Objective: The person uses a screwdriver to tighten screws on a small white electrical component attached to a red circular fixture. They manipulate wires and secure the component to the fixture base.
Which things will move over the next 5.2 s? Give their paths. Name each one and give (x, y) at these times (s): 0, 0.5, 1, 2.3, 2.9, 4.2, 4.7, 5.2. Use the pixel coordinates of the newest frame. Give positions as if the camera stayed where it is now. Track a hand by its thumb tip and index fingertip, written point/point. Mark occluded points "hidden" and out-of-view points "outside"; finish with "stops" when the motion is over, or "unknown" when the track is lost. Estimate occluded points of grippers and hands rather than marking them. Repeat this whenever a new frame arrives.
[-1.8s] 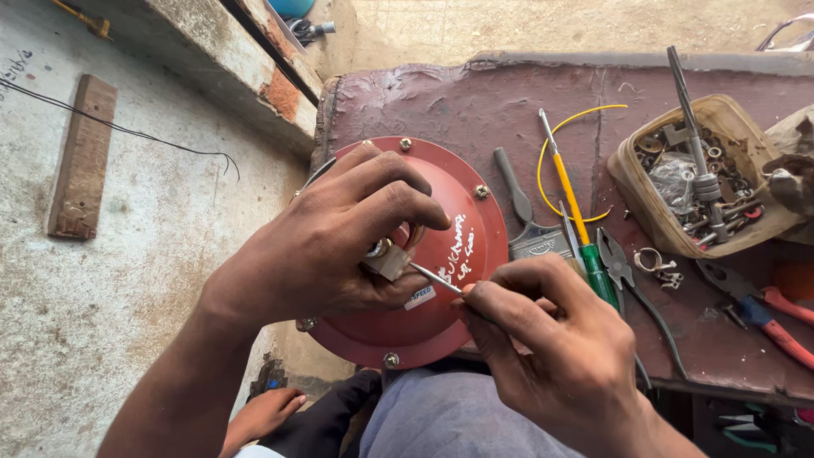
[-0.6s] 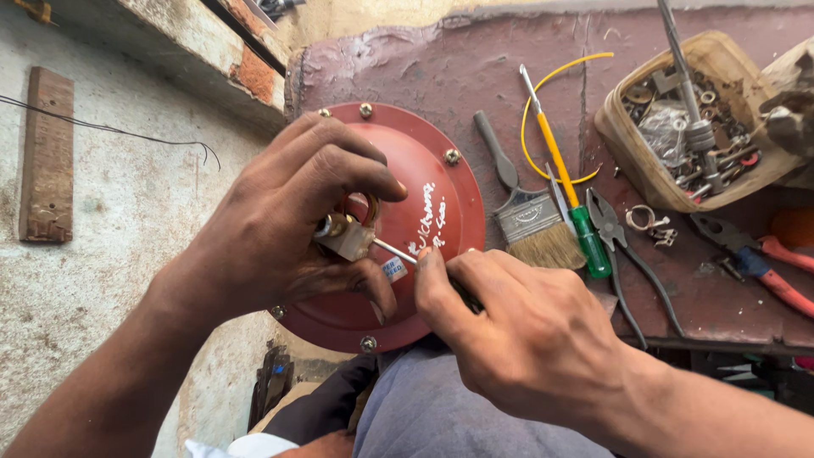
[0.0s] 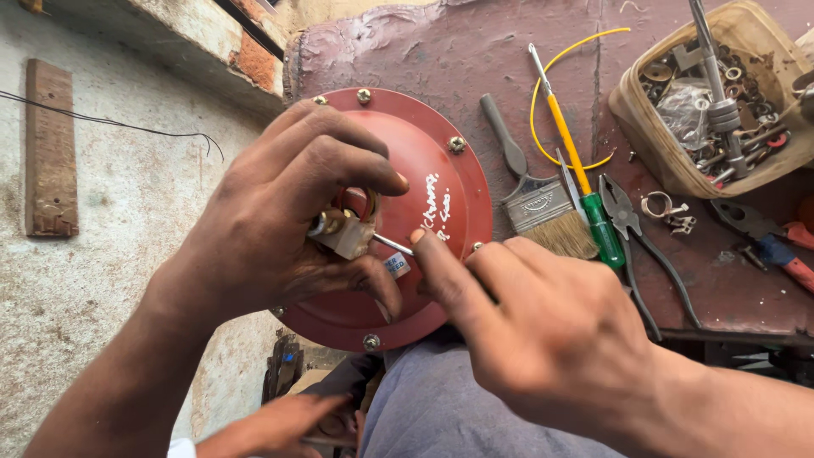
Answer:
red round fan motor with capacitor: (371, 221) hidden hidden hidden hidden (367, 253) (418, 242) (440, 218)
small screwdriver: (426, 260) (424, 281) (411, 304) (434, 286) (417, 274) (570, 308) stops
left hand: (405, 304)/(386, 181) (404, 309)/(383, 196) (399, 325)/(385, 205) (417, 307)/(399, 182) (411, 302)/(415, 171) (251, 209)/(273, 164) (331, 142)/(368, 106) (352, 77)/(387, 58)
right hand: (467, 293)/(438, 238) (455, 301)/(431, 247) (455, 335)/(423, 271) (431, 294)/(425, 271) (433, 282)/(418, 263) (428, 296)/(420, 267) (430, 292)/(427, 265) (474, 236)/(482, 211)

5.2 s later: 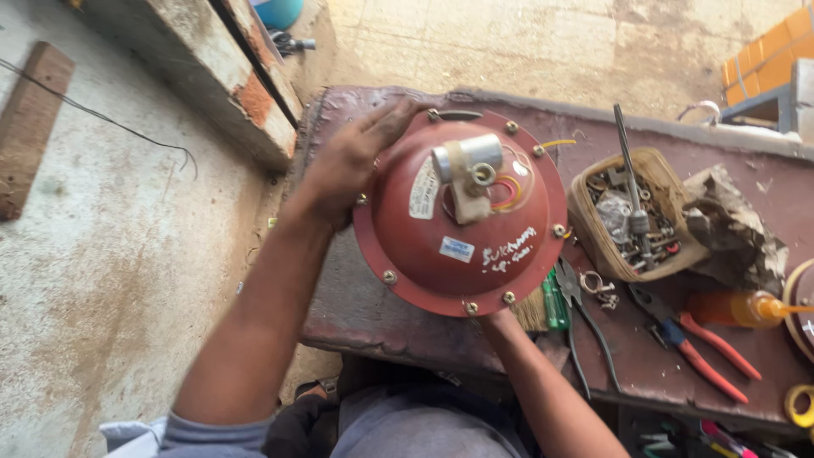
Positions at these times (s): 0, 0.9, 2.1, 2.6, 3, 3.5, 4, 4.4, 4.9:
red round fan motor with capacitor: (460, 211) (423, 204) (444, 201) (444, 201) (444, 201) (444, 201) (444, 201) (480, 214) (470, 220)
black twin electrical wire: (102, 117) (102, 117) outside (37, 176) (71, 167) (123, 160) (141, 149) (248, 299) (304, 314)
left hand: (402, 104)/(422, 100) (370, 106)/(412, 98) outside (250, 197)/(272, 221) (274, 276)/(285, 285) (290, 304)/(303, 289) (307, 340)/(323, 295) (522, 210)/(527, 133) (513, 211)/(515, 161)
right hand: (442, 270)/(452, 249) (416, 293)/(425, 277) (235, 145)/(220, 147) (269, 270)/(269, 262) (274, 291)/(282, 265) (326, 316)/(333, 293) (355, 361)/(365, 345) (398, 399)/(401, 378) (435, 417)/(439, 396)

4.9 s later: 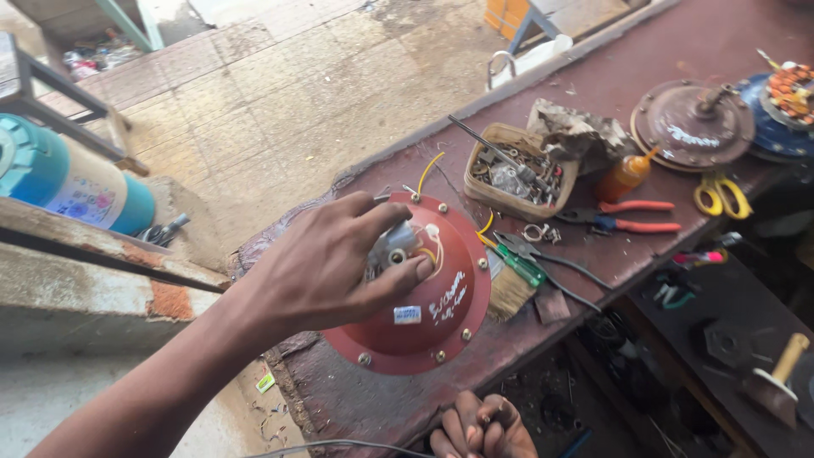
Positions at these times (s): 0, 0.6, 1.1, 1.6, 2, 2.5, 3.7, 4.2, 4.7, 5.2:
red round fan motor with capacitor: (404, 282) (400, 264) (363, 222) (282, 447) outside stops
black twin electrical wire: (350, 444) (370, 428) outside outside outside outside outside outside stops
left hand: (420, 264)/(399, 229) (411, 232)/(398, 179) (342, 174)/(292, 133) (279, 431)/(223, 390) outside/(198, 430) outside/(218, 423) outside/(221, 433) outside/(227, 431) outside/(229, 427) outside/(235, 420)
right hand: (498, 431)/(486, 414) (504, 404)/(496, 387) (489, 449)/(495, 434) outside outside outside outside stops

